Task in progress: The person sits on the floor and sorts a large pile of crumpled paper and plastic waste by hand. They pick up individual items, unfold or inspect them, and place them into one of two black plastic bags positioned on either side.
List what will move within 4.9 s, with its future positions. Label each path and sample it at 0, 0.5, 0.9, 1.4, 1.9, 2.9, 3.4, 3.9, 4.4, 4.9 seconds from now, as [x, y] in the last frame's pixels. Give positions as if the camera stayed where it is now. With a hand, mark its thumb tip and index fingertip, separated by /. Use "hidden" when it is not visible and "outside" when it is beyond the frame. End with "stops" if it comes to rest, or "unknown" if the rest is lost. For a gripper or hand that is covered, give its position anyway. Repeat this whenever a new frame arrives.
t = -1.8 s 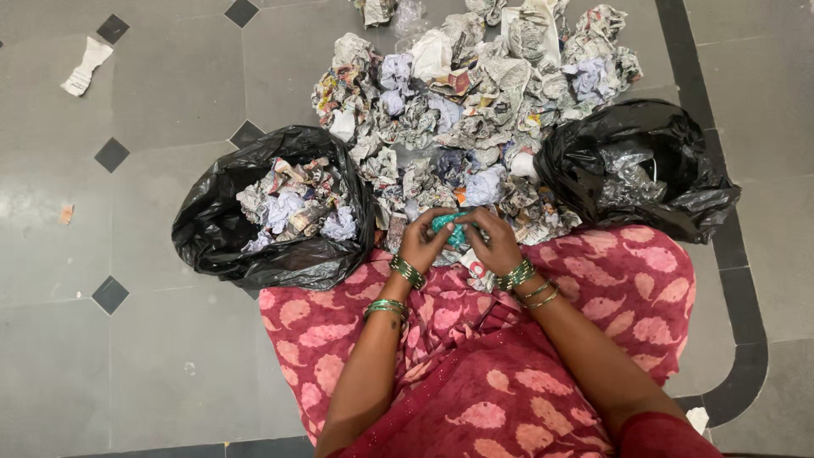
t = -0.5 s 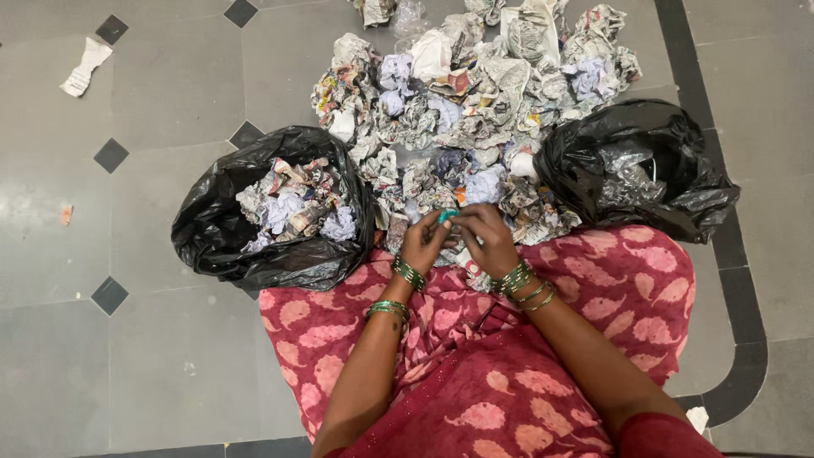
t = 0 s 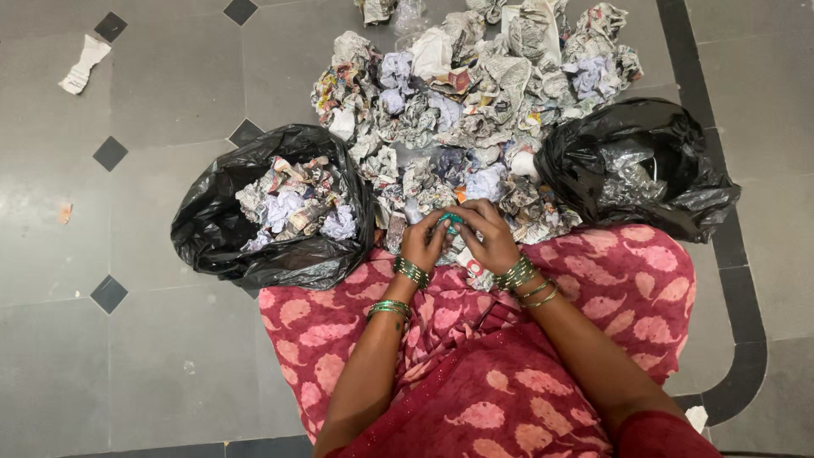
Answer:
teal plastic wrapper: [452, 221] [454, 229] [459, 228] [458, 224] [458, 226] [642, 154] [627, 173] [611, 193] stops
newspaper piece with red lettering: [476, 270] [476, 270] [476, 270] [476, 270] [476, 270] [476, 270] [480, 258] [443, 218] [458, 212] [473, 198]
left hand: [447, 223]/[450, 213] [447, 223]/[455, 219] [454, 229]/[462, 225] [457, 231]/[465, 221] [459, 232]/[464, 228] [465, 238]/[466, 230] [473, 247]/[469, 224] [433, 214]/[428, 200] [451, 224]/[444, 202] [430, 209]/[432, 202]
right hand: [456, 227]/[449, 207] [462, 252]/[450, 211] [457, 240]/[455, 218] [459, 223]/[452, 215] [463, 224]/[459, 215] [643, 160]/[651, 142] [604, 170]/[606, 146] [445, 263]/[449, 206] [466, 220]/[469, 191] [501, 197]/[504, 191]

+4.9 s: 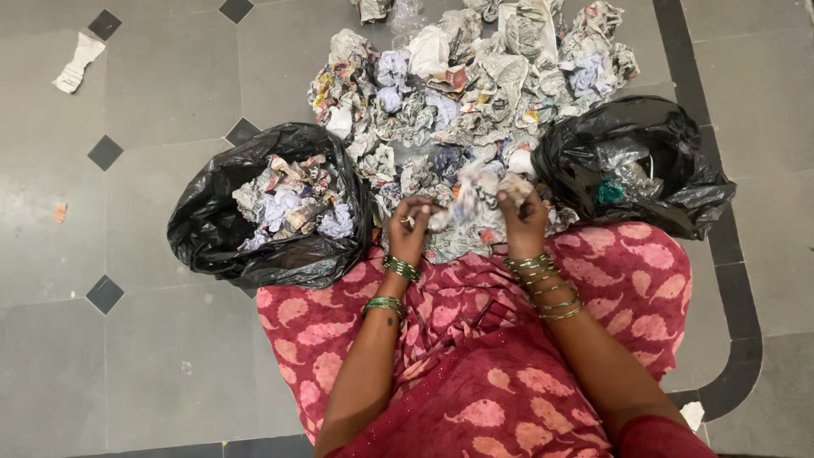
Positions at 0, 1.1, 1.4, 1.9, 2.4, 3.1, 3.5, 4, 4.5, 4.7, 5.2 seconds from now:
newspaper piece with red lettering: [473, 196] [448, 218] [449, 227] [464, 218] [460, 228] [463, 228] [453, 222] [428, 234] [462, 231] [447, 226] [456, 232]
left hand: [429, 207]/[431, 201] [419, 209]/[417, 200] [431, 215]/[426, 204] [442, 223]/[417, 185] [434, 227]/[417, 186] [427, 217]/[440, 202] [439, 224]/[425, 204] [429, 221]/[423, 208] [451, 225]/[454, 205] [449, 231]/[447, 213] [444, 220]/[462, 217]
right hand: [500, 195]/[503, 190] [476, 216]/[495, 171] [464, 225]/[464, 216] [493, 201]/[494, 188] [482, 208]/[480, 197] [500, 210]/[480, 210] [462, 231]/[471, 194] [443, 253]/[431, 235] [466, 227]/[466, 218] [462, 234]/[449, 215] [468, 227]/[451, 214]

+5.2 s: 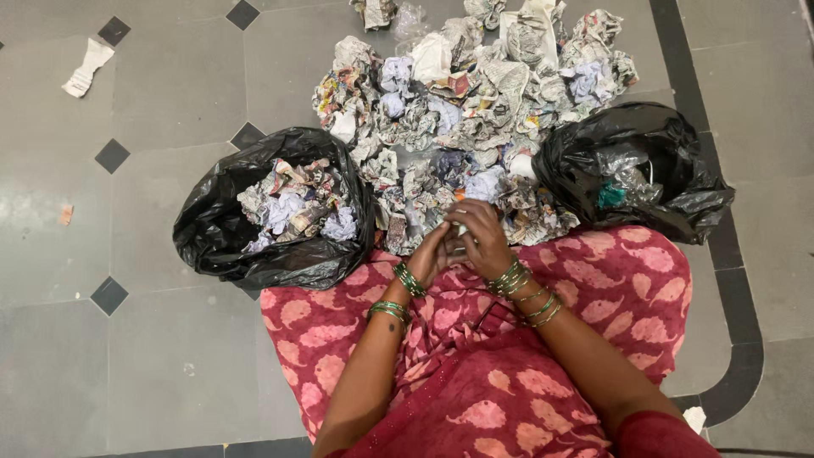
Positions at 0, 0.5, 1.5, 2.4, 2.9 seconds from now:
newspaper piece with red lettering: [457, 235] [399, 218] [286, 182] [287, 182] [286, 190]
crumpled pale lavender paper: [483, 186] [483, 186] [477, 195] [487, 196] [456, 229]
left hand: [445, 223]/[462, 221] [415, 218]/[458, 212] [296, 186]/[284, 184] [315, 182]/[294, 155] [447, 230]/[448, 214]
right hand: [468, 230]/[451, 217] [433, 233]/[423, 215] [471, 215]/[472, 184] [479, 214]/[496, 191] [450, 244]/[455, 213]

